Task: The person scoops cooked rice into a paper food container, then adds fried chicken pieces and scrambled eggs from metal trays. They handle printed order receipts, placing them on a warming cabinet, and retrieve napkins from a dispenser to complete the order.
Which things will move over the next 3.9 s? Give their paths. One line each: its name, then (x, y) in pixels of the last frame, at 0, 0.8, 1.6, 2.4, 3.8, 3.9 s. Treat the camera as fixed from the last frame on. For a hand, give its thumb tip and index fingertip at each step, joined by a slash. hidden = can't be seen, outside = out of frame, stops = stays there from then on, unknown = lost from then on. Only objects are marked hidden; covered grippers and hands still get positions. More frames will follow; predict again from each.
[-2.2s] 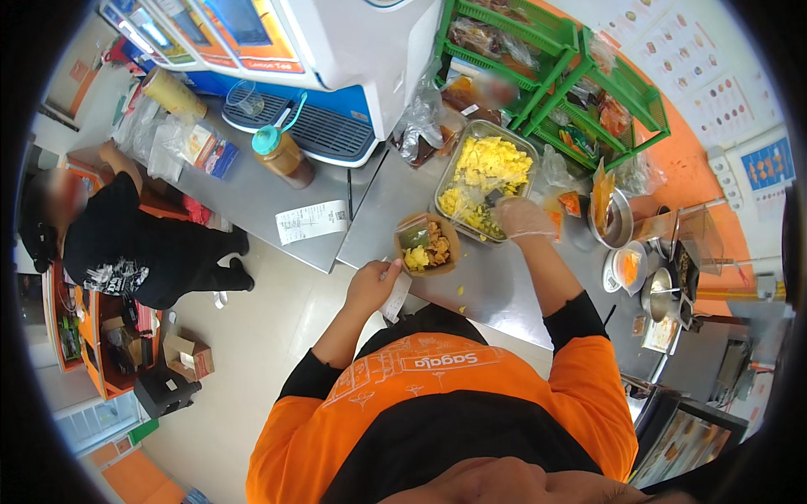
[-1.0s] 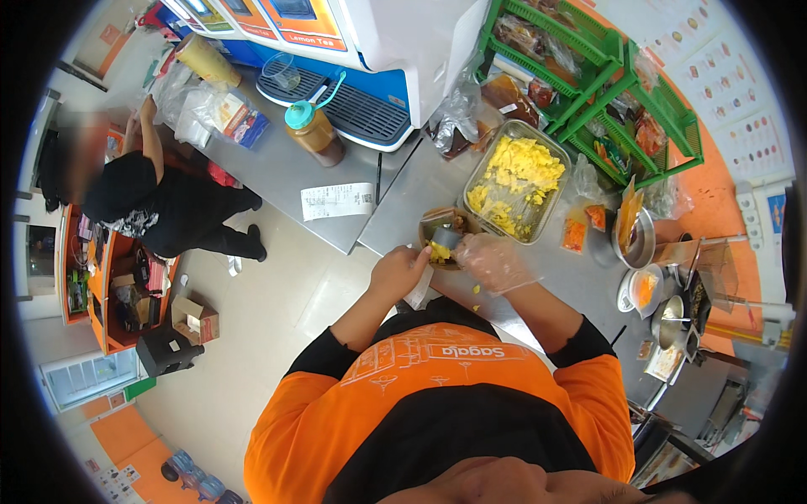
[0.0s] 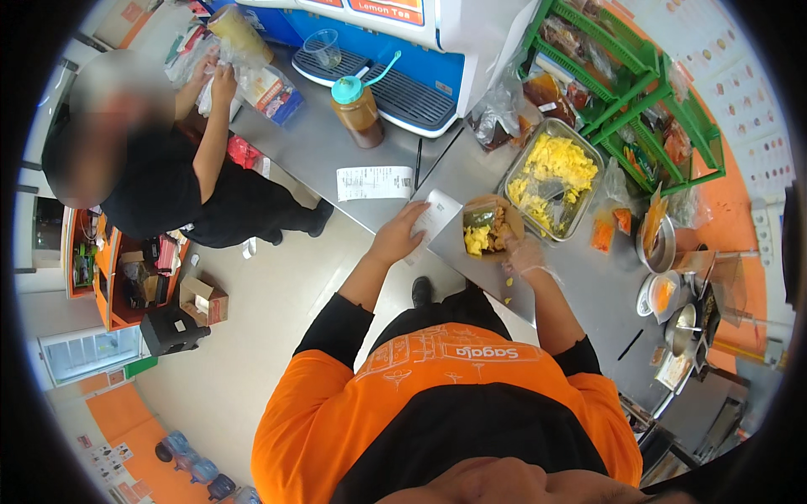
brown paper food container: (490, 228) (452, 186) hidden hidden hidden hidden
left hand: (422, 234)/(426, 205) (417, 223)/(413, 199) (496, 325)/(501, 310) outside outside outside
right hand: (502, 235)/(507, 243) (466, 200)/(461, 213) (517, 410)/(512, 405) outside outside outside

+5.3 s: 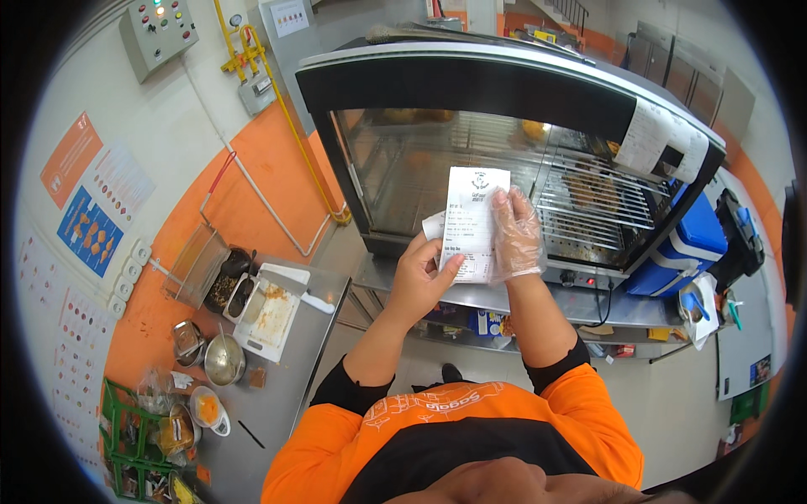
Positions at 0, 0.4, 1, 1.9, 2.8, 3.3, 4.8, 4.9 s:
GoFood order receipt: (473, 224) (462, 143) (461, 106) (468, 112) (476, 120) (457, 118) hidden hidden
white printed order receipt: (434, 227) (420, 166) (431, 151) (430, 158) (436, 170) (406, 156) (442, 131) (436, 114)
left hand: (462, 256)/(460, 240) (446, 185)/(441, 184) (456, 166)/(447, 166) (444, 179)/(439, 182) (450, 194)/(444, 194) (419, 179)/(416, 184) (426, 164)/(425, 121) (434, 145)/(428, 98)
right hand: (494, 195)/(488, 192) (474, 108)/(485, 80) (476, 70)/(474, 53) (491, 70)/(492, 61) (510, 78)/(491, 60) (489, 81)/(479, 64) (439, 92)/(422, 42) (439, 78)/(419, 39)

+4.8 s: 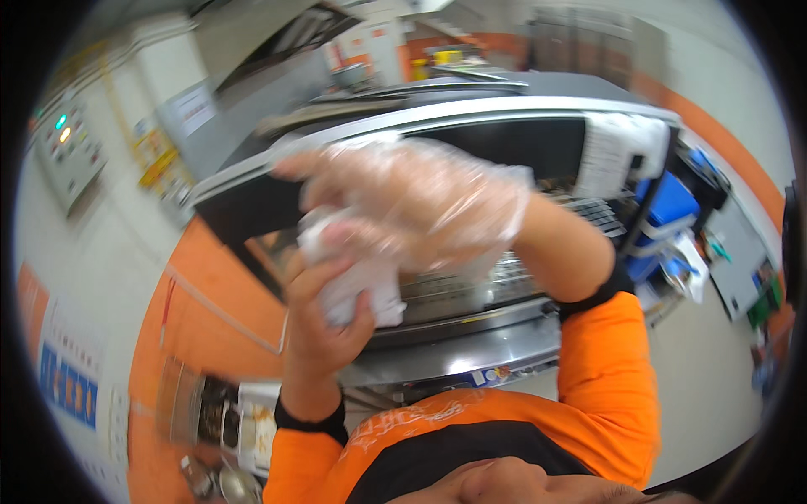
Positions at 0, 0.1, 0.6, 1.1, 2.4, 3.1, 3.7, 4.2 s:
white printed order receipt: (356, 271) (338, 249) (310, 216) (314, 220) (314, 225) (305, 227) (280, 212) (274, 200)
left hand: (353, 297)/(330, 259) (354, 272)/(324, 227) (328, 246)/(290, 216) (338, 251)/(296, 219) (333, 253)/(289, 219) (317, 251)/(277, 215) (287, 241)/(259, 213) (416, 317)/(395, 324)
right hand: (331, 232)/(287, 161) (325, 206)/(285, 152) (291, 148)/(274, 139) (307, 158)/(295, 149) (319, 152)/(278, 156) (318, 157)/(290, 148) (324, 155)/(289, 142) (613, 166)/(622, 166)

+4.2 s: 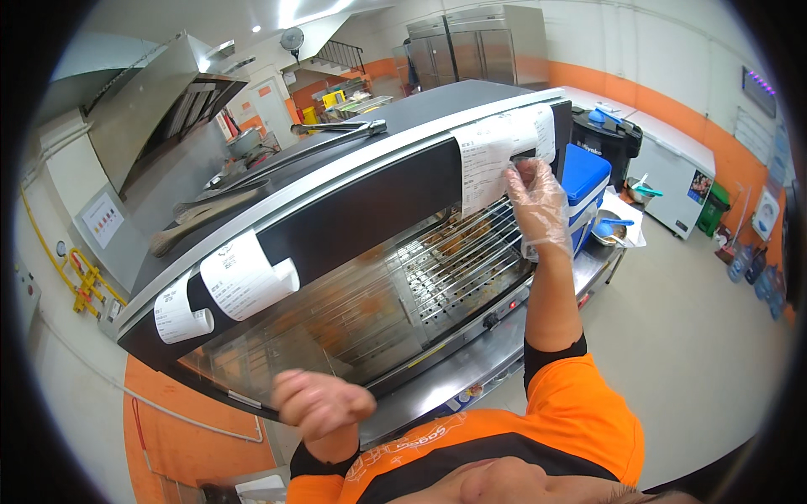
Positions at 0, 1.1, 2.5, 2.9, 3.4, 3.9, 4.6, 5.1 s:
creased white order receipt: (484, 164) (444, 252) (388, 494) outside outside hidden hidden hidden
curled ShopeeFood order receipt: (521, 132) (501, 149) (369, 447) outside outside hidden hidden hidden
left hand: (344, 387)/(322, 403) (452, 266)/(442, 232) (360, 484)/(352, 470) outside outside unknown
right hand: (510, 172)/(521, 168) (517, 146)/(527, 134) (390, 407)/(370, 405) outside outside unknown

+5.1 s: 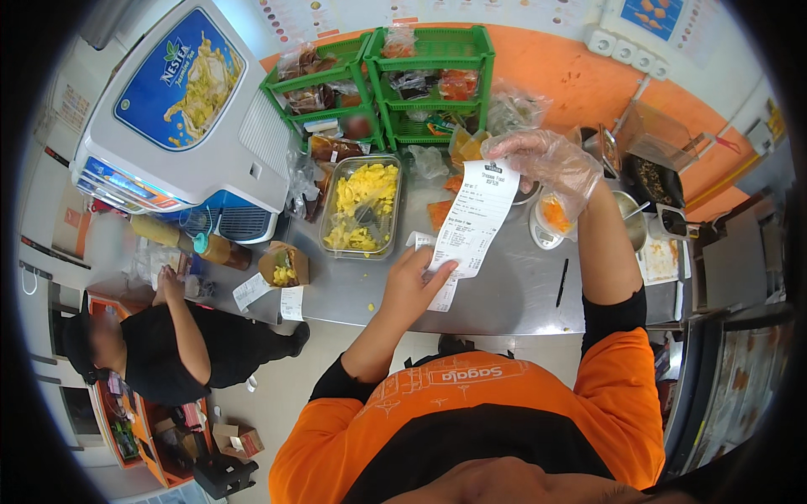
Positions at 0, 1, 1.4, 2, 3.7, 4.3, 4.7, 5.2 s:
creased white order receipt: (436, 277) (466, 292) (566, 325) (759, 337) (774, 338) hidden hidden hidden
curled ShopeeFood order receipt: (477, 218) (506, 220) (628, 279) hidden hidden hidden hidden hidden
left hand: (452, 266)/(440, 260) (474, 271)/(473, 261) (581, 303)/(580, 294) (774, 332)/(770, 326) unknown
right hand: (509, 165)/(494, 151) (538, 165)/(536, 149) (690, 278)/(693, 271) unknown

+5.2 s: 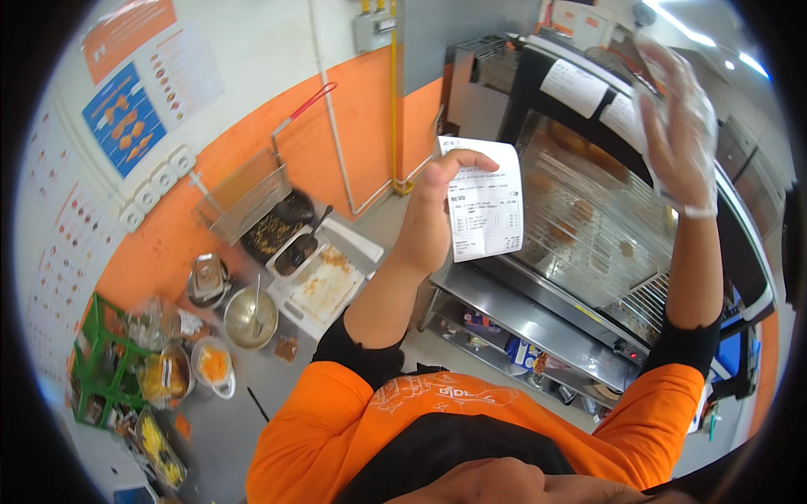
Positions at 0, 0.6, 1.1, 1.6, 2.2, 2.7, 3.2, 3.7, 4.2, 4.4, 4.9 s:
creased white order receipt: (483, 199) (301, 384) (251, 371) stops
flat blue and orange takeaway box: hidden hidden (483, 315) (482, 313) (478, 318) (474, 320) (442, 402) (306, 460) (225, 437) (210, 464) outside
flat blue takeaway box: hidden hidden hidden hidden hidden hidden hidden hidden (198, 427) (176, 453) (173, 469)
left hand: (423, 158)/(493, 171) (295, 378)/(281, 365) (322, 438)/(312, 425) (418, 400)/(419, 395) (470, 331)/(472, 323) (474, 331)/(478, 319) (436, 399)/(408, 396) (300, 487)/(278, 485) (216, 449)/(210, 450) (207, 478)/(201, 476) outside
right hand: (643, 91)/(644, 47) (488, 374)/(483, 365) (476, 430)/(491, 421) (464, 315)/(485, 305) (482, 318)/(488, 311) (482, 326)/(482, 315) (462, 408)/(460, 402) (325, 439)/(319, 436) (229, 410)/(214, 402) (219, 450)/(198, 446) outside

